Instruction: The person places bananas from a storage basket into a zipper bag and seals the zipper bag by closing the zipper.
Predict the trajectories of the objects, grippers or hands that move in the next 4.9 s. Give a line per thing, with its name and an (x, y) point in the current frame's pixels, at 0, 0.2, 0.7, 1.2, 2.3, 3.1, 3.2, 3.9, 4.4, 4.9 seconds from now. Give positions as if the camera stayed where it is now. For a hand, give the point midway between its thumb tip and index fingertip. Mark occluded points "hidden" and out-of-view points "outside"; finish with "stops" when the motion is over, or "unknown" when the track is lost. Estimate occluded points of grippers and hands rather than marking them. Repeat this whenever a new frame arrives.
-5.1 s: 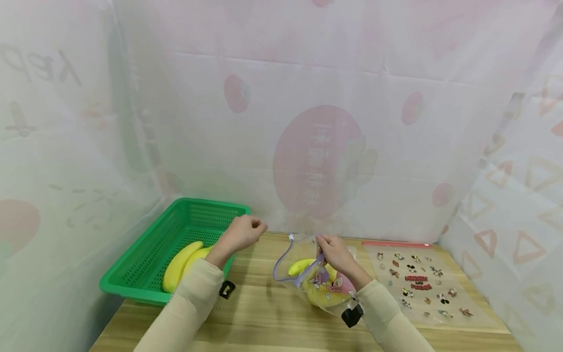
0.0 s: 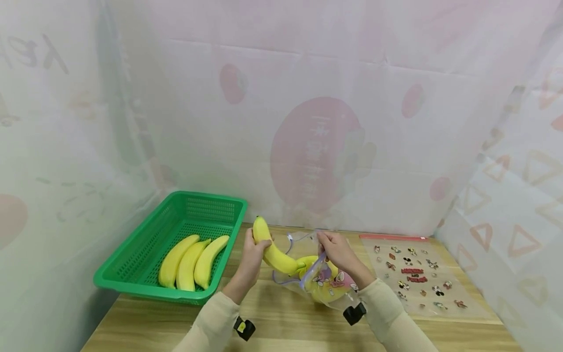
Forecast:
yellow banana: (274, 254) (280, 257) (286, 258) (290, 260) (298, 259) (308, 265) stops
left hand: (259, 234) (267, 238) (273, 244) (276, 254) (286, 251) (289, 253) (289, 254) (285, 243) (285, 248) (279, 257)

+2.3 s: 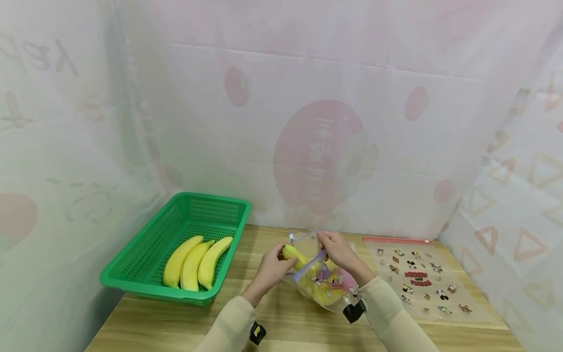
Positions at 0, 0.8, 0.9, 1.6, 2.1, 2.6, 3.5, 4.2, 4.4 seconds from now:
yellow banana: (301, 261) (311, 267) (311, 267) (312, 267) (311, 267) (312, 266) hidden hidden hidden
left hand: (289, 252) (292, 254) (292, 256) (288, 245) (288, 249) (282, 258) (292, 253) (288, 243) (286, 240)
right hand: (311, 242) (315, 238) (315, 236) (316, 237) (314, 239) (315, 237) (313, 229) (316, 214) (313, 217)

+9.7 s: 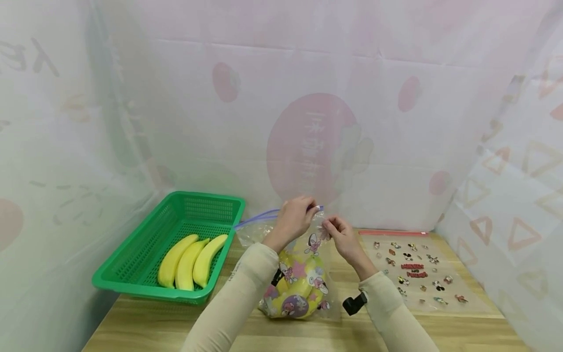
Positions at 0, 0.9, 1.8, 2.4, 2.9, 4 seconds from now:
left hand: (311, 211) (313, 212) (314, 215) (304, 217) (294, 218) (274, 222)
right hand: (316, 224) (315, 219) (317, 216) (324, 215) (329, 215) (335, 217)

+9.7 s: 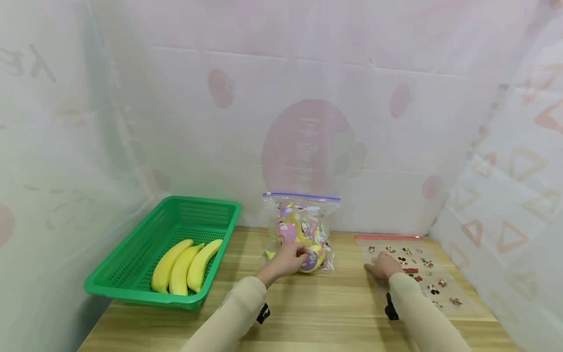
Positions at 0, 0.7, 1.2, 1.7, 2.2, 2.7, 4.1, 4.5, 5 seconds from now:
clear bag with red zipper: (412, 274) (402, 275) (379, 283) (365, 288) (357, 282) (351, 282) (354, 277) (345, 271) (335, 271)
left hand: (301, 257) (302, 260) (307, 254) (310, 253) (306, 258) (302, 255) (309, 263) (311, 268) (305, 262)
right hand: (364, 266) (363, 270) (343, 272) (330, 285) (322, 287) (318, 269) (324, 229) (315, 230) (305, 236)

